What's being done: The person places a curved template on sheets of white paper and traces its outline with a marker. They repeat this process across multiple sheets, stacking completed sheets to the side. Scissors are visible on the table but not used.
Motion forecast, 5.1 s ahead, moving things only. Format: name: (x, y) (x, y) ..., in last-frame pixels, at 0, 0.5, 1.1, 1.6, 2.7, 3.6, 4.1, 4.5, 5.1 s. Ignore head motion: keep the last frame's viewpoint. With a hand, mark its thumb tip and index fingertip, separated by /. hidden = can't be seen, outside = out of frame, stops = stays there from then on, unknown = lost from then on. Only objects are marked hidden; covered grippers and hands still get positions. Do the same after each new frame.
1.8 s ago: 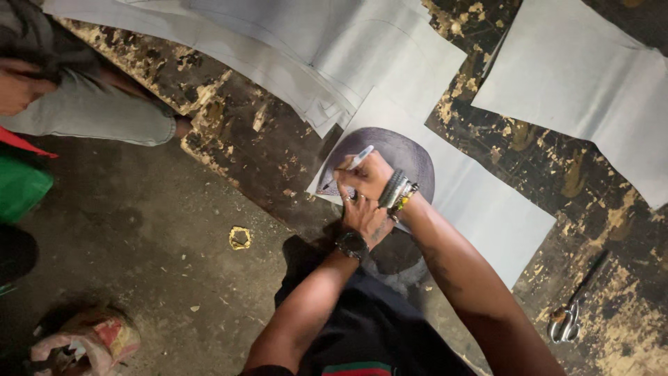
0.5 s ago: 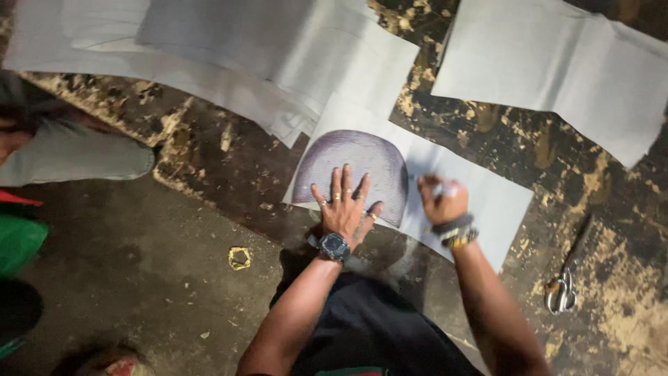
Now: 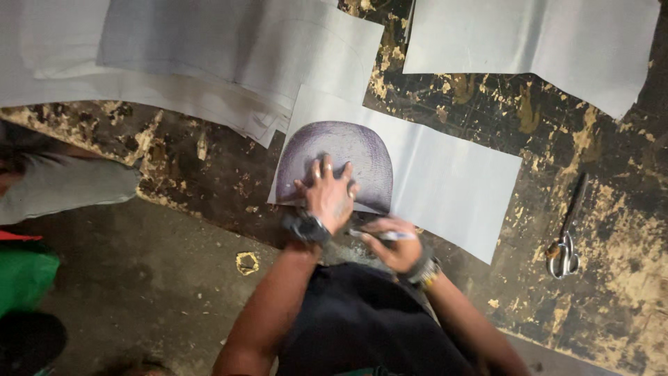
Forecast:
purple curved template: (336, 165) (336, 165) (336, 165) (330, 156) (433, 195) (429, 190) stops
white marker pen: (382, 235) (316, 195) (355, 192) (460, 233) (511, 265) (511, 253) (411, 187) (399, 178) (495, 152)
left hand: (355, 185)/(349, 163) (351, 143)/(329, 152) (344, 147)/(341, 148) (351, 182)/(338, 154) (451, 232)/(447, 196) (446, 230)/(446, 194) (434, 230)/(431, 201) (443, 228)/(444, 198) (444, 227)/(443, 193)
right hand: (366, 238)/(365, 231) (302, 200)/(299, 195) (343, 197)/(339, 191) (450, 228)/(448, 219) (503, 255)/(506, 246) (502, 242)/(506, 232) (398, 190)/(399, 190) (385, 186)/(385, 184) (477, 150)/(479, 153)

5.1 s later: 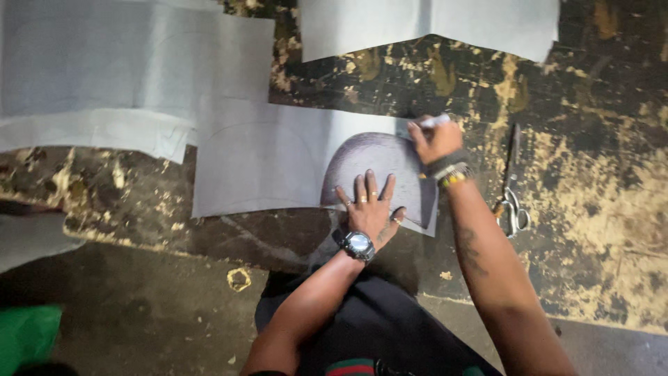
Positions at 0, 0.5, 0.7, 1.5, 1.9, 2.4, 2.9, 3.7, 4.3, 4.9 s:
purple curved template: (380, 176) (380, 176) (380, 176) (380, 176) (380, 176) (355, 223) (363, 217) (363, 217) (357, 217) (327, 224)
white marker pen: (429, 123) (449, 263) (452, 256) (370, 201) (458, 223) (488, 245) (443, 210) (390, 147) (365, 209) (375, 218)
white paper sheet: (320, 160) (320, 160) (320, 160) (320, 160) (320, 160) (320, 160) (337, 164) (232, 94) (166, 54) (149, 55)
left hand: (402, 211)/(391, 177) (405, 211)/(394, 177) (405, 211)/(393, 179) (393, 167)/(400, 165) (400, 167)/(388, 170) (386, 261)/(359, 251) (234, 167)/(195, 162) (110, 93)/(33, 75) (180, 116)/(143, 96) (225, 135)/(188, 114)
right hand: (411, 126)/(415, 128) (436, 253)/(440, 255) (435, 249)/(436, 249) (353, 206)/(352, 200) (442, 219)/(442, 219) (484, 236)/(484, 228) (422, 206)/(451, 204) (370, 132)/(393, 128) (353, 209)/(368, 190) (349, 228)/(379, 212)

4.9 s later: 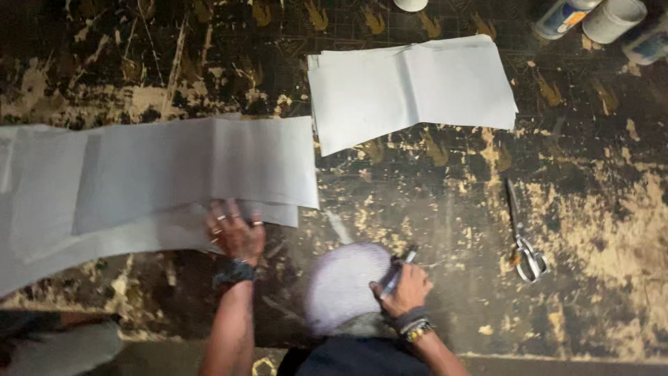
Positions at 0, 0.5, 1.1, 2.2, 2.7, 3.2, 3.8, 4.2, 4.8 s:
purple curved template: (353, 285) (334, 288) (334, 288) (315, 313) (382, 259) (361, 208) (361, 208) (361, 208) (318, 221)
white marker pen: (397, 272) hidden hidden (364, 262) (500, 213) (499, 213) (488, 217) (482, 228) (470, 222)
white paper sheet: (412, 86) (412, 86) (401, 91) (386, 192) (386, 192) (399, 184) (370, 206) (368, 212) (368, 216)
left hand: (258, 212)/(228, 200) (385, 157)/(376, 152) (391, 129)/(398, 134) (294, 341)/(255, 347) (320, 265)/(315, 256) (305, 222)/(289, 220) (274, 270)/(259, 266) (273, 269)/(260, 266) (363, 251)/(340, 231)
right hand: (374, 285)/(399, 265) (361, 313)/(359, 259) (372, 309)/(364, 265) (369, 298)/(362, 269) (470, 227)/(496, 209) (463, 225)/(493, 222) (455, 234)/(484, 224) (461, 244)/(474, 243) (449, 243)/(462, 213)

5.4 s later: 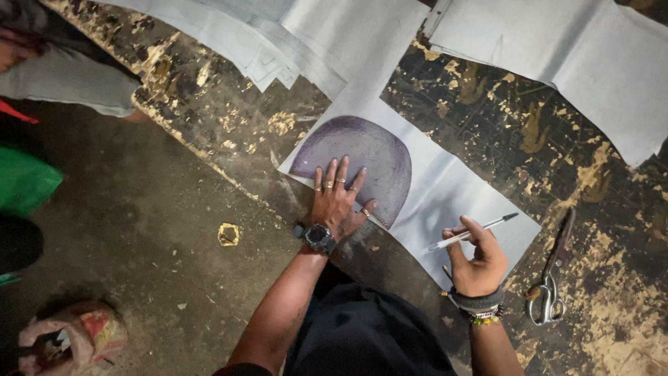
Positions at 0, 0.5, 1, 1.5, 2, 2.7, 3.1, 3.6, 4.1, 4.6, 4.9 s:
white marker pen: (473, 232) (429, 160) (380, 140) (359, 141) (329, 152) (327, 133) (426, 130) (389, 285) (348, 193) (339, 187) (383, 201)
left hand: (375, 201)/(364, 166) (376, 200)/(365, 166) (375, 199)/(363, 166) (377, 206)/(364, 171) (376, 210)/(364, 175) (377, 210)/(363, 175) (378, 206)/(365, 173) (381, 208)/(369, 172) (385, 152)/(365, 153) (383, 153)/(364, 158) (374, 161)/(363, 159)
right hand: (453, 238)/(463, 218) (417, 158)/(410, 157) (367, 141)/(365, 141) (348, 145)/(348, 140) (318, 157)/(318, 151) (317, 138)/(316, 138) (406, 130)/(409, 132) (385, 279)/(387, 278) (337, 191)/(335, 185) (328, 184)/(325, 178) (370, 200)/(373, 197)

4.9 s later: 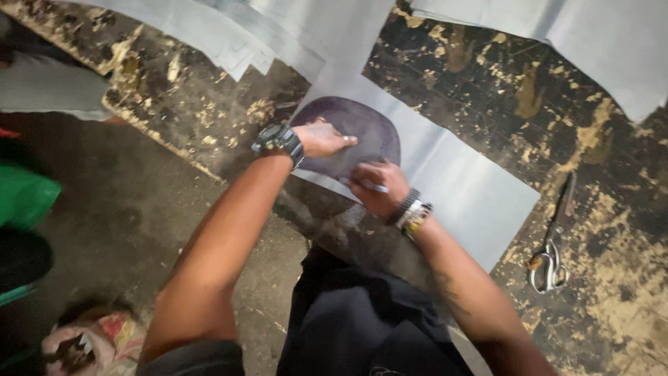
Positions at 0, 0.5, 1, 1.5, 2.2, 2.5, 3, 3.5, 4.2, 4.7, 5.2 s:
purple curved template: (344, 144) (344, 149) (447, 212) (452, 211) stops
white marker pen: (365, 185) (472, 243) (543, 292) (549, 298) (521, 240) (430, 190) (423, 186) (528, 198) (478, 324) (430, 234) (429, 238)
left hand: (355, 144)/(346, 143) (364, 185)/(351, 150) (458, 255)/(459, 213) (460, 255)/(465, 214) (463, 254)/(465, 214) (457, 258)/(458, 223) (456, 254)/(455, 231) (456, 257)/(461, 216) (458, 247)/(464, 211) (467, 215)/(462, 217) (458, 212)/(462, 215)
right hand: (352, 185)/(356, 181) (465, 242)/(458, 233) (541, 284)/(540, 274) (545, 292)/(551, 285) (507, 236)/(507, 229) (421, 195)/(420, 193) (414, 190)/(414, 188) (515, 194)/(518, 193) (462, 314)/(464, 312) (418, 230)/(420, 223) (416, 230)/(419, 224)

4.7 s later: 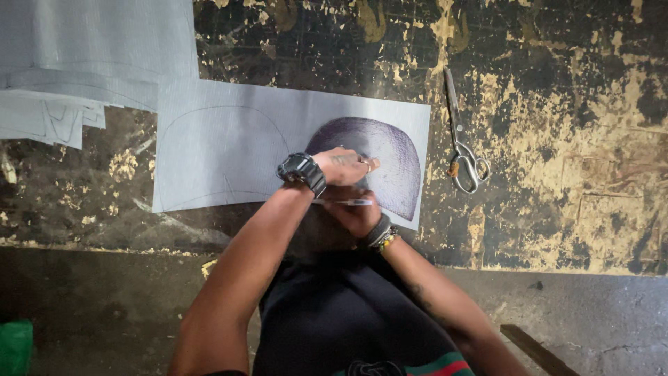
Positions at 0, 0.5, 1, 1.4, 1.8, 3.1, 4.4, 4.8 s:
purple curved template: (363, 163) (363, 163) (363, 163) (363, 163) (365, 207) (351, 217) stops
white marker pen: (342, 202) (343, 206) (440, 219) (447, 222) (476, 212) (454, 212) (435, 147) (353, 112)
white paper sheet: (300, 147) (300, 147) (300, 147) (300, 147) (300, 147) (31, 53) outside outside
white paper sheet: outside outside outside outside outside outside (268, 16) (197, 119)
left hand: (369, 165)/(372, 167) (360, 167)/(371, 165) (367, 174)/(367, 159) (367, 175)/(367, 157) (354, 209)/(336, 183) (175, 78)/(119, 56) (196, 186)/(193, 194) (142, 224)/(126, 225)
right hand: (329, 204)/(328, 197) (328, 206)/(327, 199) (427, 217)/(427, 214) (435, 219)/(437, 219) (467, 201)/(466, 188) (420, 213)/(436, 199) (417, 143)/(431, 128) (332, 116)/(351, 98)

